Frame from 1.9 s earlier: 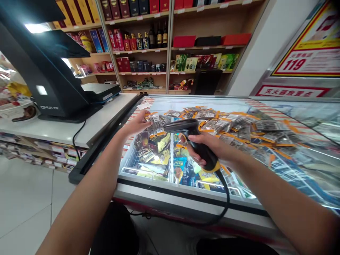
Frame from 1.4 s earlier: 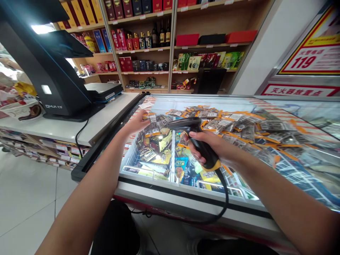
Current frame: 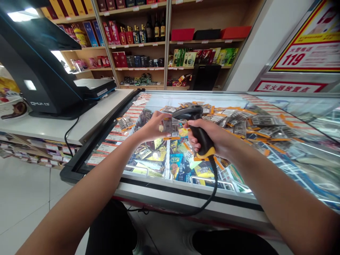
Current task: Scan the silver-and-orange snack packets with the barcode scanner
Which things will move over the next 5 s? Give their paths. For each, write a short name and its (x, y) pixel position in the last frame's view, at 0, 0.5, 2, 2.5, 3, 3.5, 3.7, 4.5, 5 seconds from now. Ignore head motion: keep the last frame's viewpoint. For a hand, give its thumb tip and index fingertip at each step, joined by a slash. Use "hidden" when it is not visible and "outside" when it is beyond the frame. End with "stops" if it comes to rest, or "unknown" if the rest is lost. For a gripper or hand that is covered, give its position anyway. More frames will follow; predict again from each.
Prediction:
black and yellow barcode scanner: (198, 129) (195, 135) (203, 123) (192, 137) (207, 121) (201, 125) (201, 128) (191, 141) (202, 123)
silver-and-orange snack packet: (166, 126) (151, 119) (134, 117) stops
silver-and-orange snack packet: hidden (205, 178) (177, 142) (153, 123) (139, 120) (137, 130) stops
silver-and-orange snack packet: hidden hidden hidden hidden hidden (188, 152) (168, 135) (158, 132) (147, 126)
left hand: (169, 134)/(172, 118) (153, 127)/(153, 112) (170, 130)/(170, 133) (146, 111)/(145, 115) (133, 109)/(132, 107) (192, 144)/(184, 137) (173, 128)/(171, 122) (158, 117)/(162, 121) (148, 119)/(152, 119)
right hand: (186, 122)/(187, 128) (182, 127)/(184, 135) (194, 116)/(193, 121) (181, 130)/(182, 139) (194, 116)/(196, 125) (189, 119)/(190, 129) (189, 120)/(191, 130) (179, 134)/(183, 148) (192, 115)/(189, 123)

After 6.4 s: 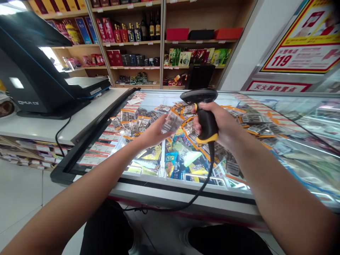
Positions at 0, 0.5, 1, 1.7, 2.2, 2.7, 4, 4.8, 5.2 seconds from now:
black and yellow barcode scanner: (204, 113) (192, 124) (189, 122) (187, 124) (192, 128) (194, 127) (196, 134) (184, 124) (196, 130)
silver-and-orange snack packet: (173, 120) (158, 116) (144, 118) (140, 119) (140, 119) hidden hidden hidden hidden
silver-and-orange snack packet: hidden hidden hidden (173, 128) (167, 129) (160, 125) (159, 130) hidden hidden
left hand: (174, 134)/(173, 120) (165, 124)/(160, 117) (147, 122)/(139, 114) (171, 136)/(171, 125) (167, 137)/(166, 126) (159, 133)/(157, 125) (166, 138)/(161, 124) (164, 141)/(167, 129) (172, 139)/(166, 133)
right hand: (197, 105)/(194, 111) (184, 115)/(182, 124) (183, 117)/(185, 125) (180, 118)/(177, 125) (183, 120)/(185, 131) (184, 119)/(187, 131) (183, 127)/(190, 139) (177, 120)/(176, 130) (184, 122)/(190, 133)

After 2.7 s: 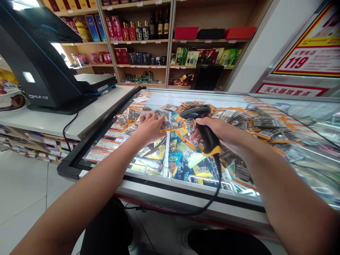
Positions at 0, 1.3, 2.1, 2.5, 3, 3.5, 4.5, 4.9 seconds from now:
black and yellow barcode scanner: (203, 128) (205, 135) (192, 124) (205, 131) (206, 134) (208, 134) (213, 117) (210, 122)
silver-and-orange snack packet: hidden hidden hidden hidden hidden hidden (173, 109) (184, 118)
left hand: (165, 133)/(163, 124) (171, 138)/(167, 123) (169, 140)/(173, 129) (177, 139)/(172, 133) (176, 138)/(173, 130) (174, 136)/(171, 129) (183, 126)/(178, 116) (179, 140)/(181, 125)
right hand: (193, 119)/(195, 132) (192, 127)/(199, 140) (185, 120)/(183, 130) (192, 122)/(198, 134) (192, 124)/(197, 136) (193, 125)/(198, 138) (207, 107)/(202, 116) (201, 112)/(201, 123)

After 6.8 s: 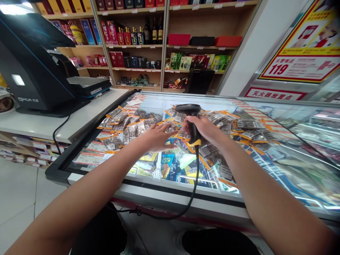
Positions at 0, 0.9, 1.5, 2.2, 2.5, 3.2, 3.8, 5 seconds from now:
black and yellow barcode scanner: (192, 123) (192, 127) (203, 120) (198, 131) (193, 122) (193, 121) (197, 121) (201, 124)
silver-and-orange snack packet: (181, 133) (181, 133) (180, 134) (167, 130) (159, 132) hidden hidden hidden
silver-and-orange snack packet: hidden hidden hidden hidden hidden (175, 128) (176, 130) (173, 122)
left hand: (179, 147)/(179, 129) (182, 153)/(176, 134) (178, 144)/(185, 137) (167, 134)/(169, 127) (162, 133)/(157, 126) (175, 143)/(176, 130) (179, 144)/(179, 130) (197, 142)/(182, 128)
right hand: (185, 117)/(184, 124) (184, 118)/(185, 129) (195, 111)/(194, 120) (187, 121)/(192, 134) (185, 118)/(187, 124) (187, 116)/(187, 123) (191, 113)/(190, 120) (193, 116)/(195, 123)

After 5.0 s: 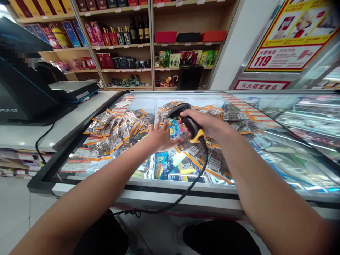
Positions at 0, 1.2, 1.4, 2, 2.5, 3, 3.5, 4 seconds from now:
black and yellow barcode scanner: (187, 120) (190, 113) (193, 113) (193, 128) (187, 124) (182, 121) (186, 124) (196, 109)
silver-and-orange snack packet: (184, 141) (184, 143) (173, 137) (158, 131) (157, 130) hidden hidden hidden
silver-and-orange snack packet: hidden hidden hidden hidden hidden (165, 127) (162, 125) (153, 128)
left hand: (185, 139)/(171, 126) (183, 151)/(183, 132) (167, 150)/(169, 132) (145, 128)/(159, 124) (145, 126)/(157, 122) (155, 127)/(156, 118) (166, 128)/(163, 119) (161, 125)/(152, 117)
right hand: (179, 113)/(181, 120) (184, 107)/(184, 116) (186, 106)/(184, 115) (185, 130)/(191, 132) unknown

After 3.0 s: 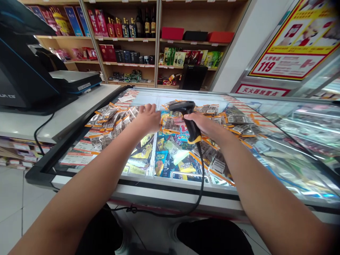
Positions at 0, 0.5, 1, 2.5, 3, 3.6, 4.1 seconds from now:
black and yellow barcode scanner: (189, 120) (194, 123) (204, 109) (198, 111) (198, 116) (199, 124) (201, 121)
silver-and-orange snack packet: (170, 125) (166, 123) (157, 125) (146, 134) hidden hidden hidden
silver-and-orange snack packet: hidden hidden hidden hidden (181, 127) (171, 126) (161, 123)
left hand: (160, 124)/(160, 115) (170, 126)/(167, 117) (165, 123)/(156, 114) (194, 138)/(176, 126) (185, 127)/(177, 116) (177, 129)/(170, 115) (170, 125)/(159, 114)
right hand: (182, 117)/(180, 121) (184, 116)/(190, 123) (199, 100)/(197, 107) (194, 104)/(192, 111) unknown

